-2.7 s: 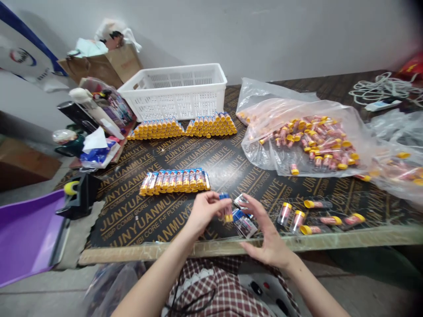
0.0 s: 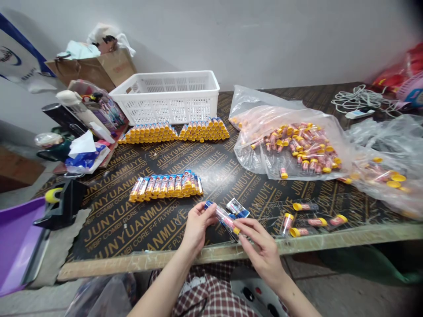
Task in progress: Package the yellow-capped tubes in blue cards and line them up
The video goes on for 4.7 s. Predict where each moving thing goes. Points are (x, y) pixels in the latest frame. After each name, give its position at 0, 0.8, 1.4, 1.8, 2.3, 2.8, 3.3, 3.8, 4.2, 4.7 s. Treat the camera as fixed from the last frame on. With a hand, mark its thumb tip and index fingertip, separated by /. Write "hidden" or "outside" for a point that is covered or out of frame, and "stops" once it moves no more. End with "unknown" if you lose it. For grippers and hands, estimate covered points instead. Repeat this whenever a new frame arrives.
yellow-capped tube: (228, 222) (236, 238) (188, 191) (175, 179) (180, 180) stops
yellow-capped tube: (336, 221) (336, 221) (336, 221) (336, 221) (297, 213) (269, 208) (257, 210) (241, 215) (228, 223) (235, 237)
blue card sleeve: (214, 209) (233, 228) (187, 185) (176, 176) hidden hidden hidden hidden hidden hidden
blue card sleeve: hidden hidden hidden hidden hidden (234, 224) (224, 214) (217, 208) (216, 210) (232, 226)
left hand: (216, 204)/(214, 206) (241, 229)/(241, 232) (197, 188)/(190, 187) (188, 173)/(178, 173) (225, 214)/(221, 217) (227, 222)/(226, 227) (223, 214)/(213, 208) (211, 202)/(211, 206) (214, 204)/(213, 207) (238, 227)/(238, 233)
right hand: (242, 237)/(233, 225) (245, 254)/(237, 216) (255, 225)/(264, 196) (268, 222)/(270, 205) (297, 201)/(299, 197) (262, 211)/(260, 202) (261, 213)/(261, 203) (251, 232)/(248, 221) (243, 237)/(235, 228) (243, 249)/(235, 214)

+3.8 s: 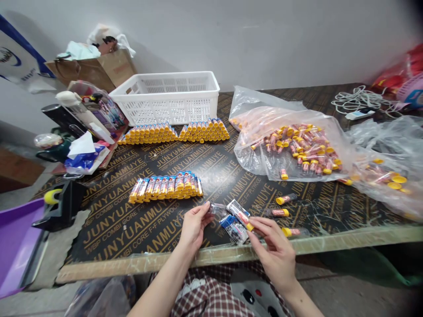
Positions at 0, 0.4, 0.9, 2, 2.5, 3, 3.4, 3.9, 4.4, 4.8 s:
yellow-capped tube: (242, 217) (228, 225) (235, 240) (189, 199) hidden hidden hidden hidden hidden hidden
yellow-capped tube: (265, 233) (265, 233) (265, 233) (265, 233) (265, 233) (264, 232) (265, 219) (249, 216) (239, 221) (228, 225)
blue card sleeve: (217, 210) (216, 212) (232, 228) (190, 192) hidden hidden hidden hidden hidden hidden
blue card sleeve: hidden hidden hidden hidden hidden (233, 226) (233, 225) (218, 209) (215, 211) (215, 212)
left hand: (211, 203)/(211, 208) (214, 205)/(214, 209) (238, 230)/(239, 235) (199, 193)/(193, 193) (175, 168)/(167, 170) (228, 225)/(223, 227) (224, 222)/(224, 227) (220, 215)/(212, 205) (209, 204)/(209, 208) (221, 212)/(216, 205)
right hand: (252, 234)/(249, 223) (244, 239)/(235, 231) (244, 251)/(236, 216) (251, 234)/(258, 201) (271, 225)/(275, 202) (264, 233)/(263, 233) (263, 222)/(260, 216) (257, 227)/(253, 215) (248, 235)/(244, 225) (242, 238)/(232, 226)

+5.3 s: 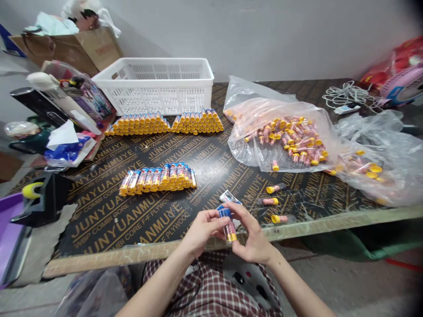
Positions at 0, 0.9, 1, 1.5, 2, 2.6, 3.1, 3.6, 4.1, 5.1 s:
yellow-capped tube: (229, 227) (153, 173) (154, 174) hidden hidden hidden hidden hidden hidden hidden
yellow-capped tube: (273, 184) (273, 184) (273, 184) (254, 195) (250, 195) (219, 203) (196, 203) (104, 221) (130, 227) (138, 175)
blue card sleeve: (225, 217) (152, 167) (153, 168) hidden hidden hidden hidden hidden hidden hidden
blue card sleeve: hidden hidden hidden (223, 216) (225, 215) (206, 200) (203, 200) (199, 204) (211, 217) (147, 170)
left hand: (231, 219)/(232, 219) (161, 168)/(155, 172) (160, 166)/(154, 170) (201, 191)/(198, 196) (218, 211)/(217, 214) (208, 202)/(201, 194) (200, 193)/(200, 200) (206, 205)/(204, 197) (216, 215)/(220, 220) (155, 167)/(147, 174)

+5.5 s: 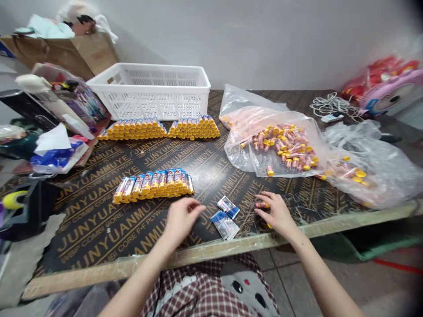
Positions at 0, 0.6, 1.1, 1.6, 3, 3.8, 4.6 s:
yellow-capped tube: (262, 205) (252, 210) (235, 213) (229, 216) (222, 232) (147, 185) hidden
yellow-capped tube: (274, 223) (274, 223) (274, 223) (274, 223) (274, 223) (268, 211) (254, 208)
blue card sleeve: (224, 224) (224, 221) (208, 207) (206, 207) (218, 222) (147, 179) hidden
left hand: (203, 206)/(201, 207) (215, 221)/(214, 223) (210, 208)/(204, 203) (200, 200)/(200, 205) (227, 224)/(227, 226) (165, 180)/(165, 181) (216, 218)/(213, 220)
right hand: (256, 207)/(255, 198) (247, 210)/(248, 206) (244, 225)/(243, 216) (237, 230)/(233, 220) (228, 247)/(225, 210) (266, 214)/(265, 210) (251, 210)/(249, 203)

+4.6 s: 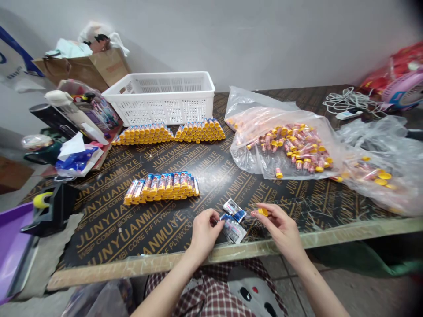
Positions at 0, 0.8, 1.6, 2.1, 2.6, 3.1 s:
yellow-capped tube: (260, 212) (235, 217) (229, 236) stops
blue card sleeve: (230, 225) (214, 209) (226, 223) (228, 227) stops
left hand: (222, 221)/(219, 224) (206, 204)/(207, 209) (232, 226)/(233, 229) (235, 231)/(235, 234) (235, 231)/(236, 236) (232, 229)/(233, 235)
right hand: (258, 214)/(257, 207) (244, 231)/(241, 220) (238, 249)/(231, 214) stops

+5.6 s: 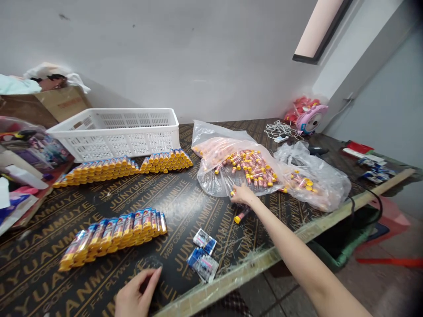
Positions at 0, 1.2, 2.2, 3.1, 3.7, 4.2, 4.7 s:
yellow-capped tube: hidden (230, 241) (193, 265) (197, 286) (185, 284) (73, 245) hidden
handful of yellow-capped tubes: (237, 195) (251, 230) stops
blue card sleeve: (202, 263) (202, 260) (183, 251) (199, 269) (190, 266) (83, 233) hidden
right hand: (232, 196)/(235, 191) (228, 243)/(226, 238) (208, 280)/(201, 273) (210, 303)/(193, 260) (204, 293)/(199, 248) (232, 253)/(231, 243) (235, 252)/(234, 249)

